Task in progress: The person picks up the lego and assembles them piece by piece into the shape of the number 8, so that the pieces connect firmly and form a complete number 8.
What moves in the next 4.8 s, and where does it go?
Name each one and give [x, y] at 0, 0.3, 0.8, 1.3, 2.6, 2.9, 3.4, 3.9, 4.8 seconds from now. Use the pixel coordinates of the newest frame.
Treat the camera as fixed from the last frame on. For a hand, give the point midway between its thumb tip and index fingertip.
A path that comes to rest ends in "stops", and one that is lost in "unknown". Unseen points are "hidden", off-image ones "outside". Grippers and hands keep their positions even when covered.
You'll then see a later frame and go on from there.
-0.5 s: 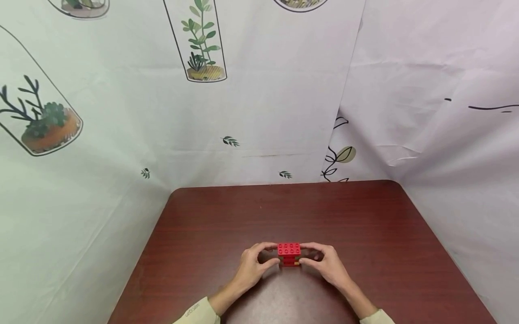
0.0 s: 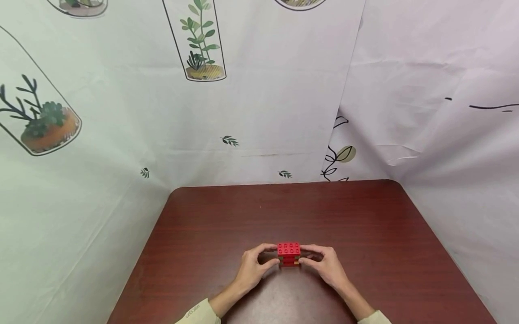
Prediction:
red, green and yellow lego figure 8: [289, 255] [289, 254] [289, 248] [289, 244] stops
left hand: [276, 258] [277, 257] [276, 248] [276, 243] [274, 239] stops
right hand: [296, 257] [296, 256] [295, 248] [295, 244] [292, 241] stops

